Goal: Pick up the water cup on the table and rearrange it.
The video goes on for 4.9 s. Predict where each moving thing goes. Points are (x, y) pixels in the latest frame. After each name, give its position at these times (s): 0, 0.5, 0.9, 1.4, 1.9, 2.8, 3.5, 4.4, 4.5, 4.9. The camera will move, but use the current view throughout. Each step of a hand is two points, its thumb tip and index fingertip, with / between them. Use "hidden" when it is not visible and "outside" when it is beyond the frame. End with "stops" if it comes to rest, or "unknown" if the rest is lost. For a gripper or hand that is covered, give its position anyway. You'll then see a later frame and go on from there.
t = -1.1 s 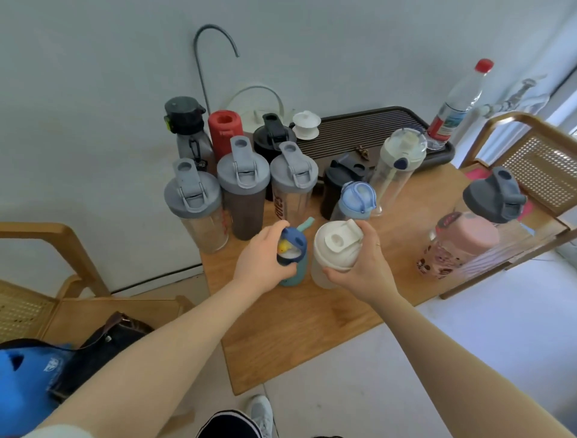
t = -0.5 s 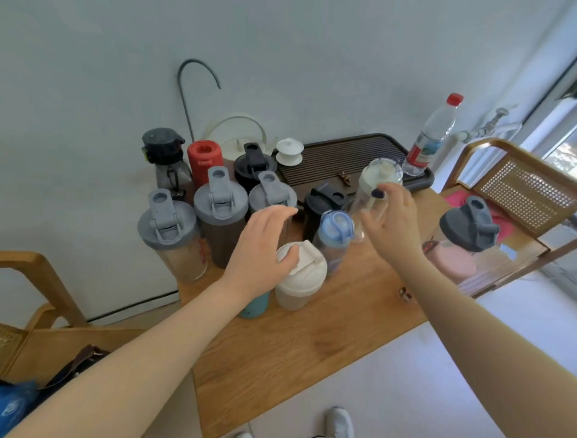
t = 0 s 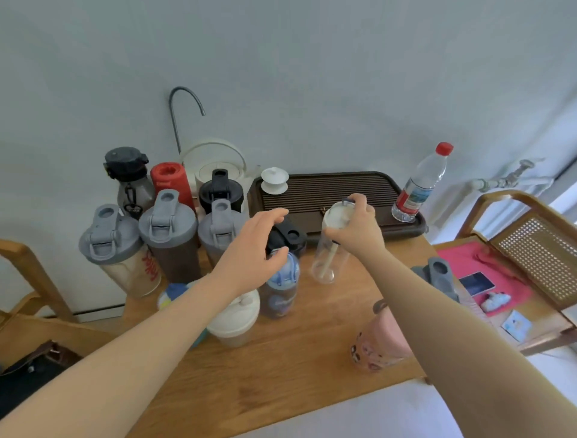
small shaker cup with white lid: (234, 318) (234, 318) (234, 318) (234, 318) (234, 318) (234, 318) (234, 318) (268, 329) (275, 327) (269, 337)
tall clear straw bottle with white lid: (333, 242) (402, 235) (392, 260) (342, 232) outside (76, 312) (113, 294) (121, 292) stops
clear shaker cup with gray lid: (435, 282) (435, 282) (414, 293) (417, 209) (148, 193) (152, 298) (181, 294) stops
small clear bottle with light blue lid: (281, 284) (281, 284) (281, 284) (281, 284) (281, 284) (281, 284) (281, 284) (276, 275) (279, 277) (308, 301)
left hand: (291, 245)/(291, 207) (403, 264)/(391, 198) (410, 283)/(385, 216) (358, 262)/(322, 185) outside (102, 329)/(84, 275) (131, 315)/(114, 274) (269, 349)/(269, 289) (284, 354)/(279, 286) (275, 366)/(271, 302)
right hand: (327, 228)/(347, 200) (418, 251)/(440, 171) (405, 295)/(420, 246) (401, 202)/(429, 139) (106, 147)/(122, 51) (126, 302)/(140, 248) (197, 314)/(229, 260) (280, 284)/(259, 256) (280, 290)/(260, 263) (287, 286)/(273, 266)

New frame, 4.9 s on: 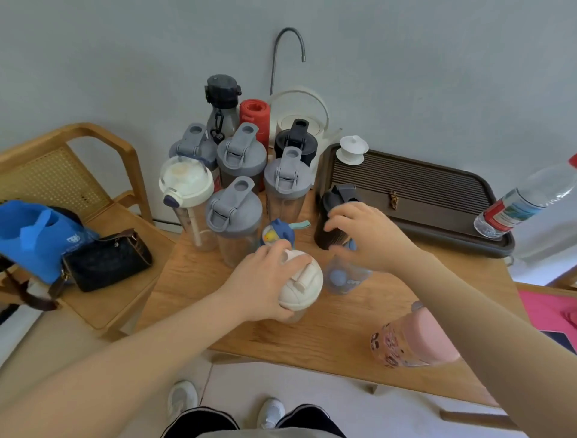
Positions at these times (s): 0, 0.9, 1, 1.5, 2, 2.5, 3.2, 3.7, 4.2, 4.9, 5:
small teal bottle with dark blue lid: (278, 237) (316, 273) (318, 271) (324, 265) (324, 265) (324, 268) (327, 267) (336, 256) stops
small shaker cup with white lid: (298, 285) (281, 269) (283, 263) (290, 249) (284, 232) stops
small clear bottle with light blue lid: (346, 269) (365, 260) (365, 260) (362, 261) (366, 256) (366, 256) (354, 277) (363, 280) (362, 276) stops
small black shaker cup: (334, 212) (334, 212) (334, 212) (334, 212) (349, 210) (334, 214) (338, 207) (338, 207) (338, 207) (337, 218) (338, 215)
pink cartoon bottle: (416, 340) (416, 340) (416, 340) (416, 340) (416, 340) (416, 340) (416, 340) (408, 342) (391, 238) (375, 226) (373, 225)
left hand: (294, 311)/(310, 255) (239, 295)/(283, 255) (239, 285)/(284, 250) (257, 291)/(284, 245) (303, 279)/(330, 232) (312, 272)/(334, 240) (327, 261)/(344, 225) (383, 296)/(393, 242) (385, 294)/(386, 233) (349, 216)/(352, 189) (338, 217)/(349, 195)
right hand: (331, 245)/(324, 223) (325, 252)/(297, 231) (330, 254)/(303, 232) (354, 264)/(351, 214) (357, 208)/(364, 183) (352, 207)/(326, 193) (359, 285)/(349, 238) (415, 369)/(400, 293) (388, 249)/(394, 212) (374, 234)/(392, 192) (372, 233)/(388, 190)

